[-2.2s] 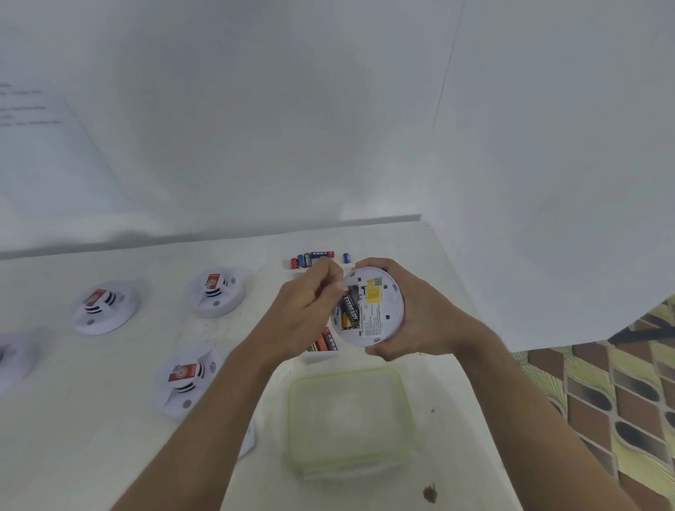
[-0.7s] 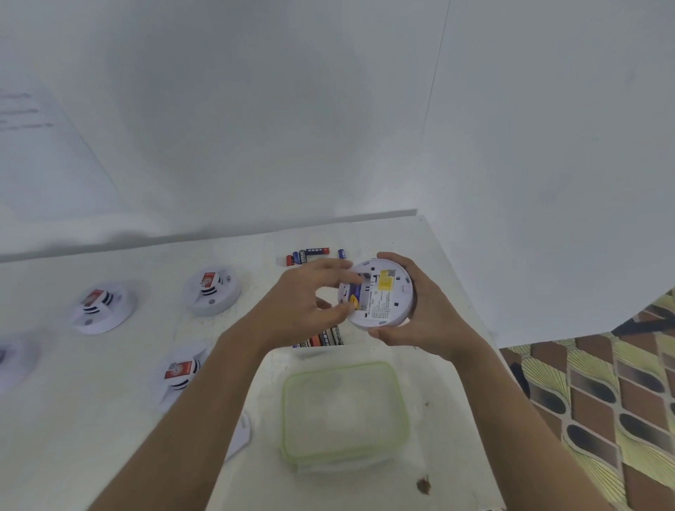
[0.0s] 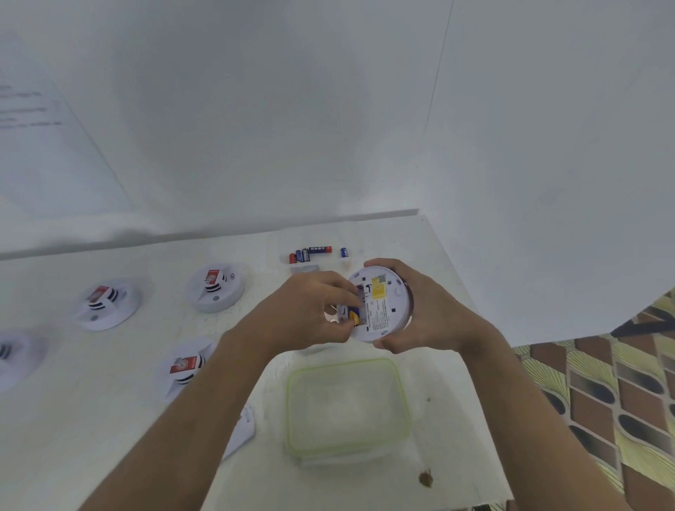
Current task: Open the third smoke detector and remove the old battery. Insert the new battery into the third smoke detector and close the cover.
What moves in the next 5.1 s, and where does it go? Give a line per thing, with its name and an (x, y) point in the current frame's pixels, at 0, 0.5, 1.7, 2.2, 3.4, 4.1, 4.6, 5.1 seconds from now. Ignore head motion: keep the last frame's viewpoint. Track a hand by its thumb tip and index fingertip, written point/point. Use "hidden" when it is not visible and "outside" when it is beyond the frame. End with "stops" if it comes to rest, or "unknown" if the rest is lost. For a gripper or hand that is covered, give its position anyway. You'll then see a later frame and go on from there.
white round smoke detector: (378, 302) (383, 307) (400, 267) (392, 258) (387, 220) (377, 243) (369, 247) (371, 242)
blue and yellow AA battery: (351, 314) (358, 319) (345, 330) stops
blue and yellow AA battery: hidden hidden hidden hidden (344, 225) (360, 222) (358, 243) (358, 245)
left hand: (350, 323)/(363, 307) (355, 329)/(368, 310) (358, 303)/(336, 319) (354, 298)/(345, 305) (349, 225)/(353, 222) (354, 208)/(343, 210) (355, 221)/(360, 223) (354, 228)/(358, 229)
right hand: (380, 343)/(366, 271) (388, 346)/(371, 278) (394, 301)/(402, 243) (387, 292)/(396, 234) (371, 242)/(398, 199) (367, 276)/(382, 217) (364, 276)/(371, 220) (368, 272)/(369, 217)

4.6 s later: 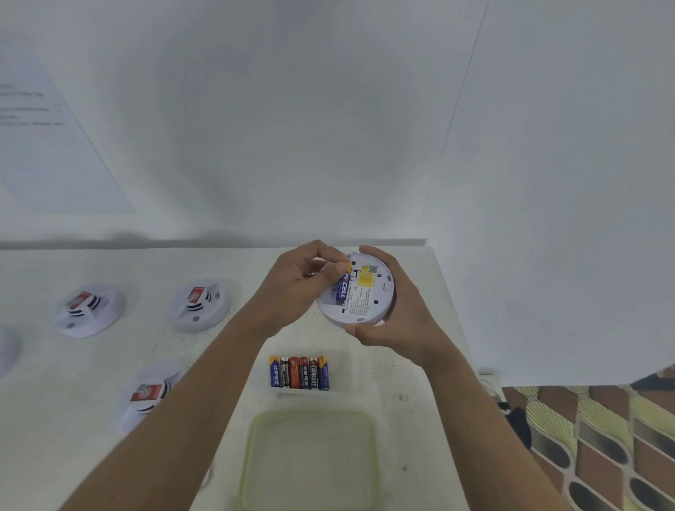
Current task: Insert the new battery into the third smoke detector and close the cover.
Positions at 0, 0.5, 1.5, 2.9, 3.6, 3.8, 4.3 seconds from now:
white round smoke detector: (356, 290) (359, 285) (371, 278) (384, 281) (374, 290) (371, 294) (335, 302)
blue and yellow AA battery: (344, 287) (345, 287) (361, 276) (372, 277) (361, 287) (359, 292) (321, 300)
blue and yellow AA battery: hidden hidden hidden (361, 269) (352, 283) (349, 288) (311, 296)
left hand: (342, 262)/(348, 265) (342, 268)/(347, 268) (330, 258)/(335, 250) (356, 277)/(350, 270) (353, 298)/(360, 290) (348, 302)/(356, 298) (314, 313)/(322, 301)
right hand: (346, 324)/(364, 259) (351, 320)/(362, 255) (358, 311)/(376, 254) (369, 312)/(391, 255) (362, 326)/(377, 259) (360, 333)/(374, 261) (324, 349)/(345, 270)

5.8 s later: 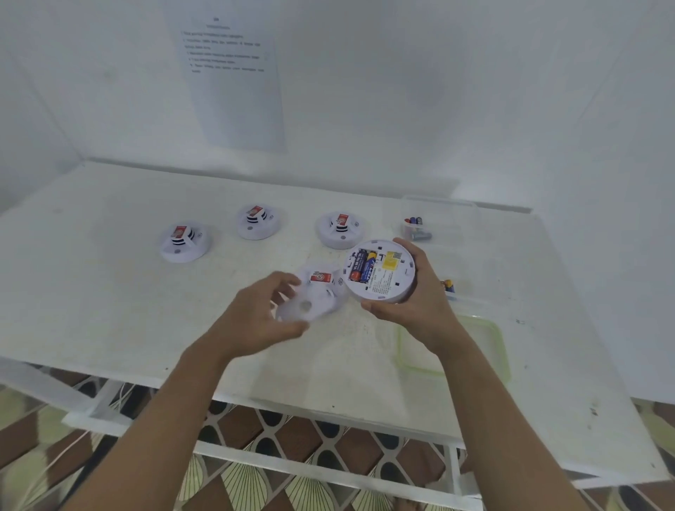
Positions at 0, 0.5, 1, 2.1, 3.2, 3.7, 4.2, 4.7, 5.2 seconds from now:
white round smoke detector: (379, 271) (346, 282) (347, 280) (336, 270) (337, 264) (319, 258) (310, 263) (303, 268) (298, 274)
white plastic mounting plate: (305, 303) (335, 275) (340, 270) (330, 261) (332, 257) hidden hidden hidden hidden
left hand: (307, 328)/(301, 286) (331, 299)/(337, 263) (339, 298)/(344, 263) (334, 293)/(326, 236) (320, 288)/(324, 257) (297, 255)/(298, 239) (311, 283)/(286, 230) (306, 287)/(279, 236) (299, 294)/(273, 242)
right hand: (364, 310)/(387, 246) (344, 322)/(343, 251) (344, 320)/(342, 249) (340, 307)/(335, 239) (338, 295)/(334, 241) (347, 249)/(332, 238) (324, 268)/(329, 234) (317, 274)/(324, 236) (312, 279)/(318, 241)

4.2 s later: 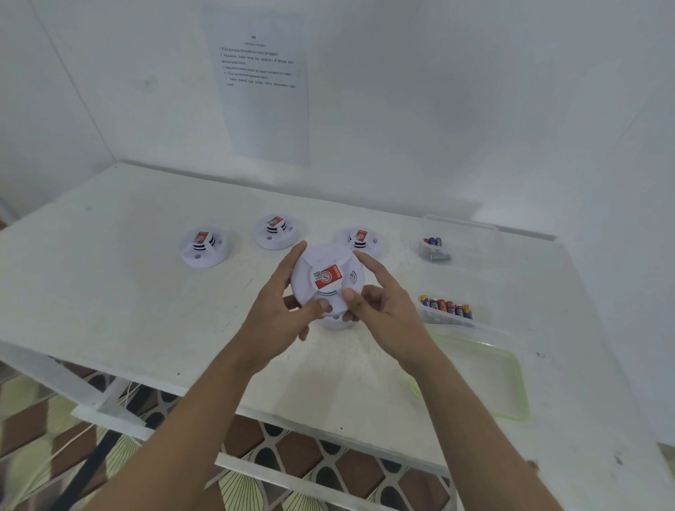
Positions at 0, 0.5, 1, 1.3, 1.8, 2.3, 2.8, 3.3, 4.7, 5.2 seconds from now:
white round smoke detector: (328, 279) (321, 284) (315, 289) (311, 289) (283, 292) (270, 300) (315, 302) (341, 304) (255, 263) (258, 275)
left hand: (328, 300)/(307, 245) (322, 304)/(299, 250) (315, 310)/(293, 256) (311, 310)/(288, 255) (274, 311)/(250, 269) (263, 317)/(238, 276) (309, 319)/(292, 276) (335, 319)/(318, 279) (247, 274)/(237, 241) (249, 282)/(253, 264)
right hand: (342, 286)/(349, 252) (334, 291)/(344, 254) (329, 297)/(338, 258) (325, 297)/(334, 258) (296, 302)/(305, 262) (285, 307)/(294, 268) (331, 307)/(333, 274) (360, 307)/(358, 274) (260, 268)/(268, 240) (262, 286)/(273, 271)

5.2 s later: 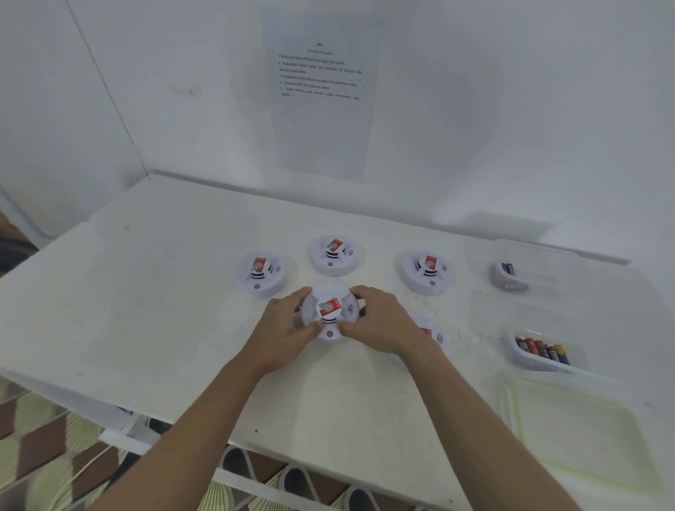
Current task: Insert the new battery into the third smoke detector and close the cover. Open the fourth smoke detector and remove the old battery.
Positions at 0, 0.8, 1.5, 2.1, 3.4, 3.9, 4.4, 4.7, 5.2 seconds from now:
white round smoke detector: (334, 254) (334, 254) (328, 253) (351, 277) (555, 385) (563, 391) (557, 389) (555, 396) (541, 379)
white plastic mounting plate: hidden hidden hidden (344, 275) (521, 369) (516, 371) (422, 400) (429, 407) (434, 416)
red AA battery: hidden hidden hidden hidden hidden (627, 427) (625, 413) (626, 421) (605, 386)
red AA battery: hidden hidden hidden hidden hidden hidden (579, 394) (578, 400) (561, 375)
left hand: (323, 320)/(325, 299) (259, 325)/(237, 309) (253, 322)/(230, 309) (300, 305)/(300, 291) (589, 423)/(571, 360) (583, 427)/(562, 369) (481, 451)/(432, 396) (490, 430)/(441, 383) (524, 366)/(528, 357)
right hand: (339, 326)/(345, 305) (325, 281)/(339, 250) (307, 268)/(338, 243) (342, 288)/(353, 244) (577, 441)/(555, 353) (578, 448)/(567, 355) (560, 443)/(569, 363) (562, 455)/(562, 368) (572, 442)/(554, 341)

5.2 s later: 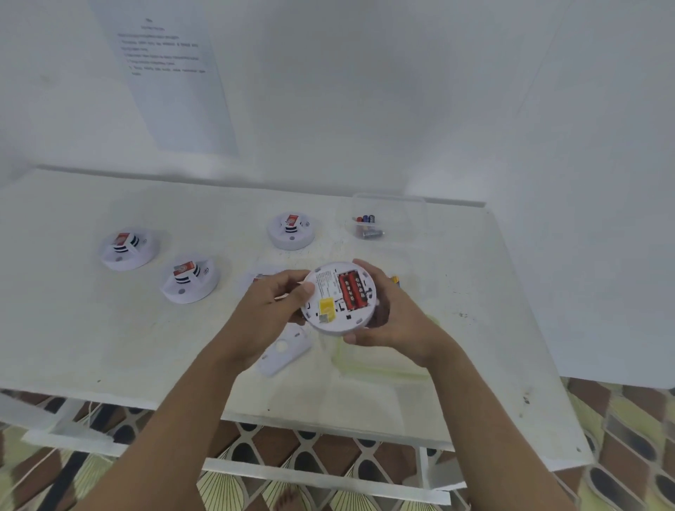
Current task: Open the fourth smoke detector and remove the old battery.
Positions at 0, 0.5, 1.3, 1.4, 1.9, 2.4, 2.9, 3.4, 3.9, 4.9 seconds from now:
white round smoke detector: (339, 298) (335, 243) (316, 250) (314, 244) (330, 256) (395, 249) (456, 239) (457, 243) (449, 242) (446, 241)
red AA battery: (356, 289) (331, 220) (286, 240) (283, 233) (302, 248) (374, 236) (418, 252) (408, 280) stops
red AA battery: (347, 291) (334, 233) (306, 248) (303, 242) (317, 255) (380, 249) (441, 236) (440, 239) (430, 238) (425, 237)
left hand: (309, 286)/(321, 280) (331, 274)/(312, 252) (297, 240)/(307, 230) (294, 236)/(306, 227) (312, 222)/(321, 237) (381, 235)/(372, 229) (417, 244)/(409, 242) (415, 280)/(405, 270) (422, 236)/(437, 219) (417, 247)/(423, 248)
right hand: (346, 341)/(350, 265) (360, 238)/(362, 230) (324, 215)/(328, 221) (300, 259)/(326, 217) (314, 291)/(335, 224) (379, 280)/(400, 216) (436, 268)/(467, 214) (437, 270)/(468, 219) (433, 273)/(456, 215) (437, 273)/(445, 213)

